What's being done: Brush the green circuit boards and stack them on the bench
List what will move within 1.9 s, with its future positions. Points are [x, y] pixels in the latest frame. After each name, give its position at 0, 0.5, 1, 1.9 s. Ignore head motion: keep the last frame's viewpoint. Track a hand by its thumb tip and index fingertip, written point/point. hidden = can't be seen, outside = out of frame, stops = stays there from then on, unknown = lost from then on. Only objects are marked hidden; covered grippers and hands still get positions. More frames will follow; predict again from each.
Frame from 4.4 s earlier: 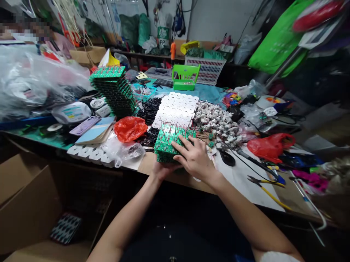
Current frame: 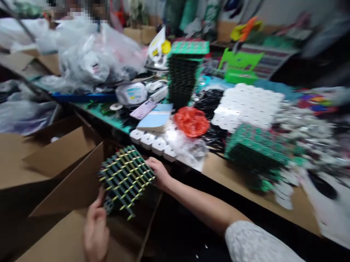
stack of green circuit boards: [127, 180] outside outside [343, 171]
left hand: [106, 203]/[106, 188] [336, 195]/[301, 168] [338, 196]/[329, 180] [322, 205]/[311, 195]

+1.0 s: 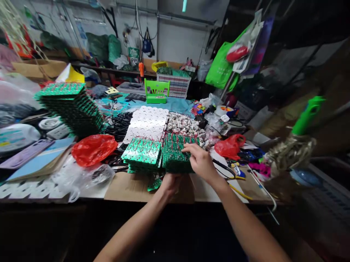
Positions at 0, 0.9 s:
left hand: [183, 173]/[180, 165] [171, 185]/[172, 180]
right hand: [194, 155]/[181, 151] [184, 169]/[174, 164]

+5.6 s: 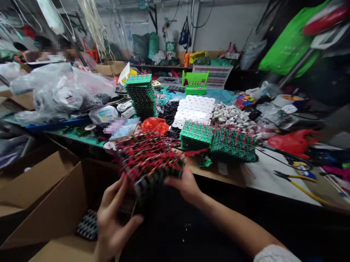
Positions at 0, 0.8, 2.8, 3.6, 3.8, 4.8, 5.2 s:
stack of green circuit boards: [149, 160] [181, 157] [186, 157] stops
bowl wrapped in red plastic bag: [155, 126] [155, 126] [155, 126] [134, 140] [135, 152] [126, 195] [129, 196]
pink and white toothbrush: [249, 171] [249, 171] [260, 172] [219, 167] [203, 165] [154, 172] [152, 171]
left hand: [150, 207]/[138, 177] [182, 167]/[186, 154] unknown
right hand: [164, 178]/[168, 154] [199, 161]/[196, 162] [264, 173]/[257, 173] unknown

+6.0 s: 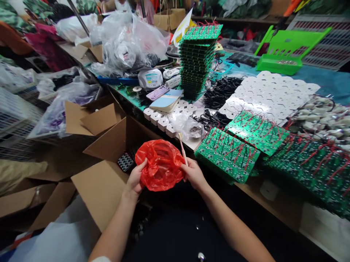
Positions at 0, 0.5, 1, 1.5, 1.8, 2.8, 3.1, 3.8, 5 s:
bowl wrapped in red plastic bag: [160, 165] [160, 160] [166, 161] [170, 161] [179, 154] [181, 153] stops
pink and white toothbrush: [184, 153] [192, 167] [181, 165] [211, 178] [227, 164] [213, 157] [226, 155] [233, 165] [269, 165]
left hand: [149, 160]/[156, 155] [150, 159]/[160, 155] [156, 158]/[166, 155] [159, 157]/[171, 152] [172, 151]/[183, 146] [174, 151]/[185, 146] [174, 151]/[184, 146] [175, 152]/[183, 147] [172, 150]/[181, 143]
right hand: [178, 164]/[177, 166] [194, 177]/[190, 166] [192, 175]/[188, 163] [223, 191]/[221, 174] [247, 183]/[239, 166] [237, 166]/[223, 156] [251, 163]/[237, 153] [260, 179]/[246, 168] [303, 181]/[285, 168]

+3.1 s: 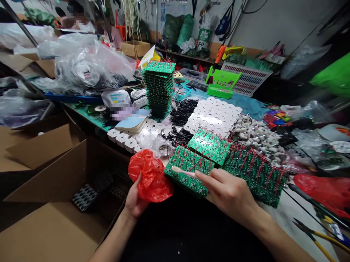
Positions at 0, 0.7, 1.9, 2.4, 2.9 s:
bowl wrapped in red plastic bag: [150, 175] [150, 175] [149, 174] [149, 174] [138, 186]
pink and white toothbrush: [188, 173] [194, 182] [219, 177] [222, 163] [160, 186]
left hand: [143, 175]/[153, 169] [144, 176]/[152, 169] [141, 174]/[149, 166] [139, 174]/[148, 166] [127, 189]/[135, 182]
right hand: [206, 178]/[196, 170] [214, 192]/[204, 183] [240, 187]/[229, 177] [242, 171]/[233, 165] [180, 199]/[169, 186]

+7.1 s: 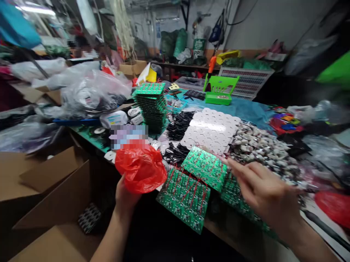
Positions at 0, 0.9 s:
pink and white toothbrush: [220, 158] [238, 186]
left hand: [128, 170]/[135, 161] [127, 183]/[132, 172]
right hand: [233, 172]/[223, 161] [266, 217]/[253, 199]

